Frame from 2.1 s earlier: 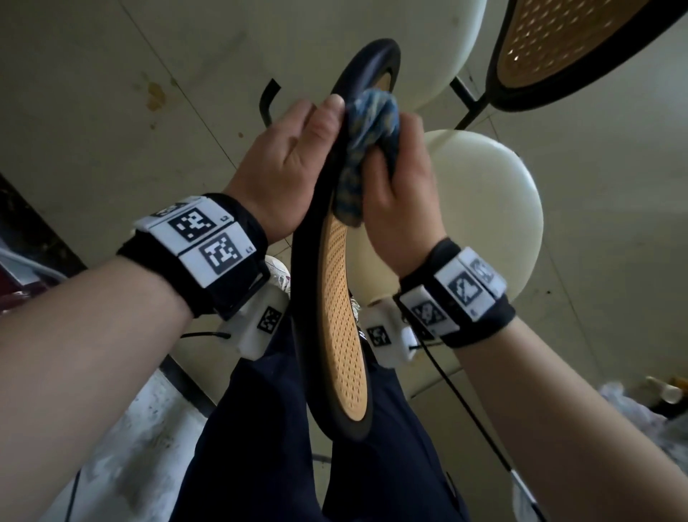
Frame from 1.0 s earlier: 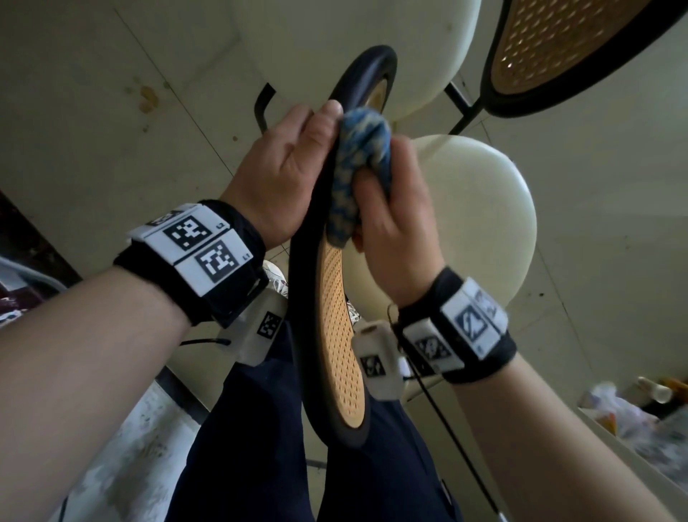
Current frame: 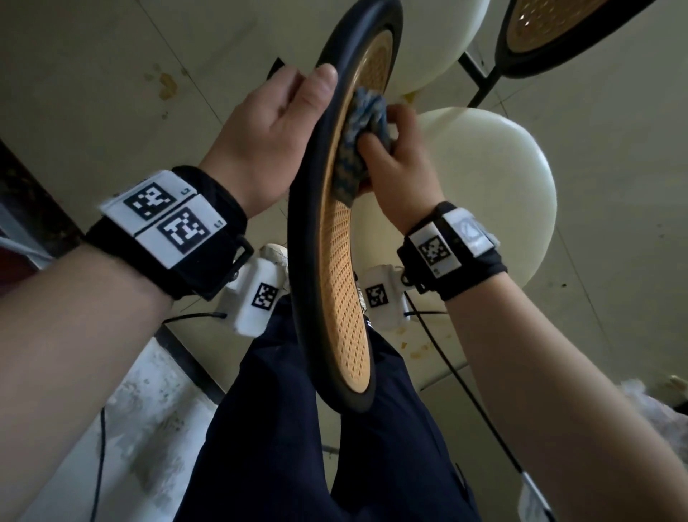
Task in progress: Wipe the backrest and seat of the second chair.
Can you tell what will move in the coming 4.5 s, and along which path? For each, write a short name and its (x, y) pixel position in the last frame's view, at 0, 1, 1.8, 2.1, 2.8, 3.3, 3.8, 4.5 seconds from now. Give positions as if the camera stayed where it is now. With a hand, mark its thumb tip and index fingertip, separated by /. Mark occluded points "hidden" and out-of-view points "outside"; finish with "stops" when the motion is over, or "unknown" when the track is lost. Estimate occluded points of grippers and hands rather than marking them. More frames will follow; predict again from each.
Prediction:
blue patterned cloth: (359, 135) (363, 165) (339, 220) (354, 193) (326, 245) (351, 209) (344, 227) (349, 242)
left hand: (328, 64)/(328, 113) (317, 187)/(312, 200) (316, 187)/(315, 197) (317, 185)/(313, 195) (312, 183)/(308, 228) (319, 182)/(317, 216) (320, 181)/(320, 219) (315, 179)/(320, 213)
right hand: (361, 136)/(371, 123) (363, 170)/(361, 169) (343, 205)/(351, 213) (364, 183)/(359, 185) (329, 232)/(347, 235) (356, 216)/(364, 213) (339, 234)/(346, 225) (345, 240)/(356, 241)

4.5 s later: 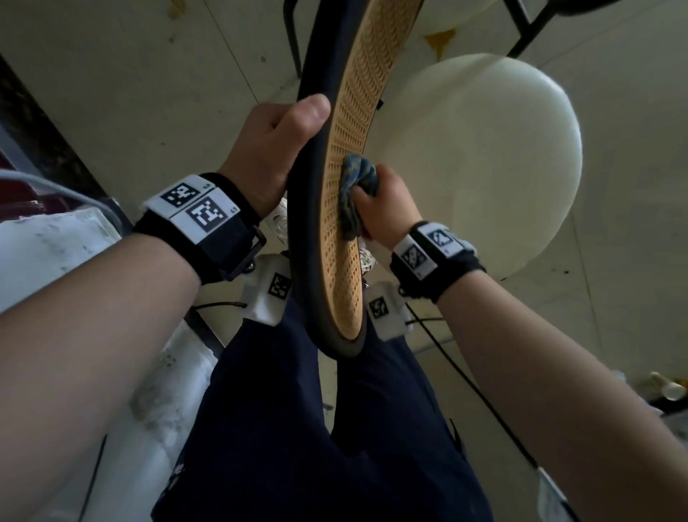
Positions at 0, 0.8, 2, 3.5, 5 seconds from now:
blue patterned cloth: (356, 188) (336, 234) (339, 255) (352, 274) (371, 343)
left hand: (327, 90)/(328, 145) (323, 107)/(313, 163) (314, 166)/(321, 202) (312, 230)/(320, 236) (340, 332)/(331, 319)
right hand: (351, 186)/(363, 189) (334, 245)/(349, 231) (340, 263)/(341, 248) (354, 278)/(359, 278) (372, 341)/(367, 358)

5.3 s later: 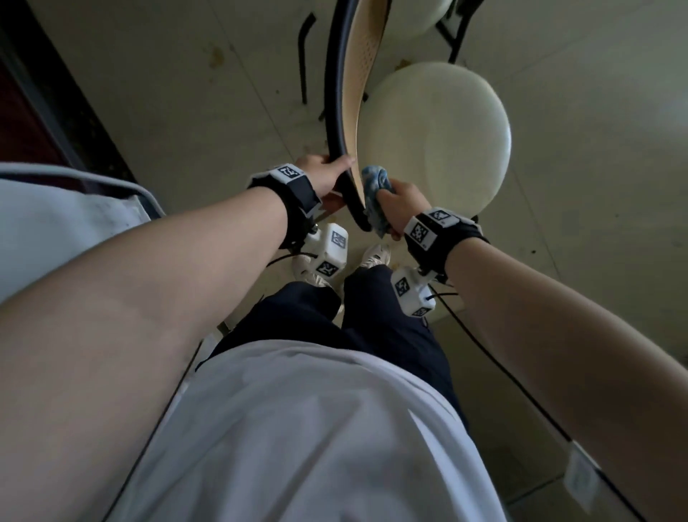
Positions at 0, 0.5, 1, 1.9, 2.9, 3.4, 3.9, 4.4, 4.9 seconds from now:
blue patterned cloth: (375, 194) (402, 161) (352, 95) (314, 67) (337, 54) (353, 66) (363, 66) (377, 58) (399, 57)
left hand: (355, 157)/(350, 175) (379, 216)/(372, 226) (338, 56)/(343, 104) (296, 77)/(310, 67) (329, 53)/(335, 52) (347, 71)/(358, 55) (356, 73)/(372, 63) (372, 69)/(387, 68) (392, 72)/(395, 83)
right hand: (381, 197)/(373, 202) (410, 165)/(407, 175) (357, 65)/(364, 95) (348, 91)/(374, 63) (334, 91)/(351, 68) (343, 105)/(353, 84) (355, 120)/(362, 93) (373, 112)/(385, 86) (385, 105)/(404, 82)

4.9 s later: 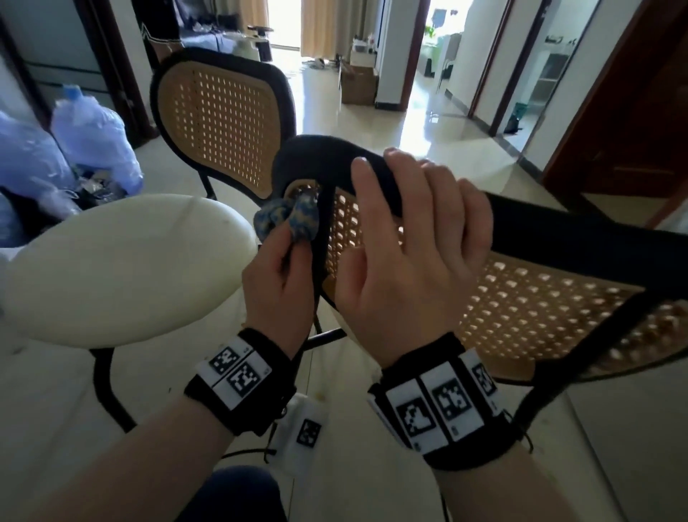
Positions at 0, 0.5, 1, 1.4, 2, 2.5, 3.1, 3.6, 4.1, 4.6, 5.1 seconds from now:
blue patterned cloth: (289, 217) (293, 209) (310, 229) (323, 215) (362, 237) (383, 220) (353, 254) (375, 250) (378, 291) (369, 238) (336, 272)
left hand: (298, 237)/(310, 251) (292, 224)/(298, 186) (311, 246)/(325, 229) (326, 245)/(336, 208) (365, 270)/(374, 239) (383, 246)/(398, 213) (351, 276)/(364, 254) (383, 265)/(382, 249) (357, 280)/(364, 270) (336, 237)/(333, 221) (332, 242)/(334, 223)
right hand: (375, 218)/(371, 156) (413, 224)/(399, 168) (417, 222)/(409, 157) (418, 230)/(415, 163) (499, 257)/(519, 176) (468, 288)/(485, 218) (450, 302)/(454, 275) (445, 300)/(452, 273) (383, 306)/(389, 276) (375, 243)/(385, 214) (347, 277)/(347, 265)

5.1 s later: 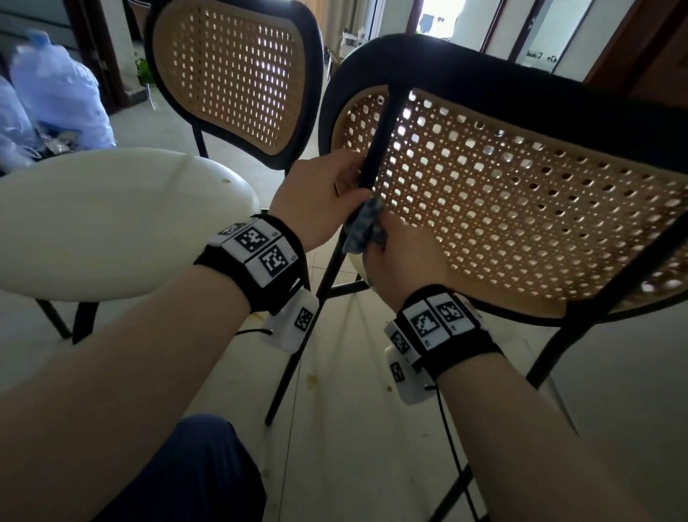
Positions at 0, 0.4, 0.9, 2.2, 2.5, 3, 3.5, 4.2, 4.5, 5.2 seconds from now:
blue patterned cloth: (364, 225) (376, 243) (529, 314) (393, 178) (394, 189) (382, 178) (349, 136) (343, 175) (358, 116) (340, 186)
left hand: (367, 187)/(368, 168) (373, 197)/(367, 178) (367, 195)/(362, 178) (365, 199)/(352, 180) (366, 202)/(352, 182) (362, 200)/(354, 190) (357, 208)/(348, 209) (318, 246)/(329, 230) (319, 247)/(328, 230) (310, 250)/(317, 236)
right hand: (378, 230)/(375, 219) (388, 251)/(389, 250) (539, 314)/(536, 309) (396, 197)/(390, 195) (402, 201)/(394, 210) (392, 190)/(387, 195) (351, 158)/(355, 150) (355, 193)/(354, 184) (374, 133)/(376, 133) (335, 220)/(350, 187)

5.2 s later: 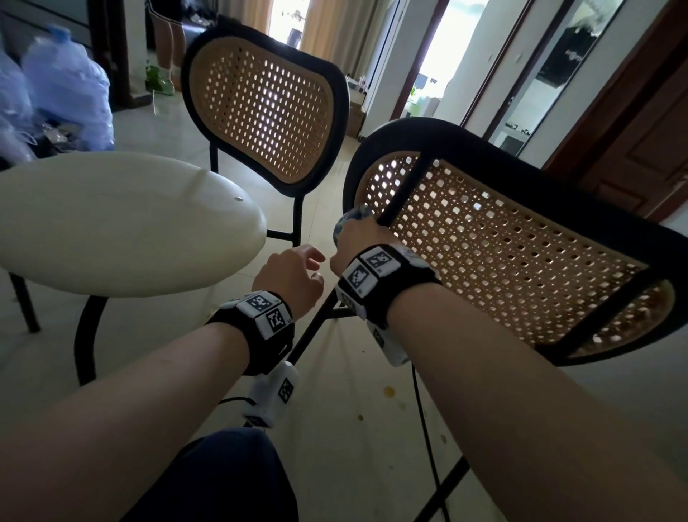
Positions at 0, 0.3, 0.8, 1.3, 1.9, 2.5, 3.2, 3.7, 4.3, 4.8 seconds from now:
blue patterned cloth: (351, 222) (384, 179) (435, 211) (437, 232) (491, 250) (494, 337) (485, 349) (610, 325) (632, 309) (626, 307)
left hand: (319, 274)/(326, 263) (336, 266)/(345, 253) (390, 235)/(384, 222) (383, 232)/(374, 224) (388, 225)/(372, 226) (385, 225)/(369, 224) (385, 229)/(373, 218) (419, 234)/(404, 187) (539, 265)/(573, 197) (533, 250)/(568, 188)
right hand: (344, 251)/(359, 224) (377, 191)/(391, 195) (440, 219)/(443, 209) (436, 228)/(442, 220) (513, 239)/(500, 233) (520, 318)/(504, 347) (507, 330)/(494, 348) (629, 321)/(600, 330) (629, 288)/(636, 293) (629, 280)/(621, 306)

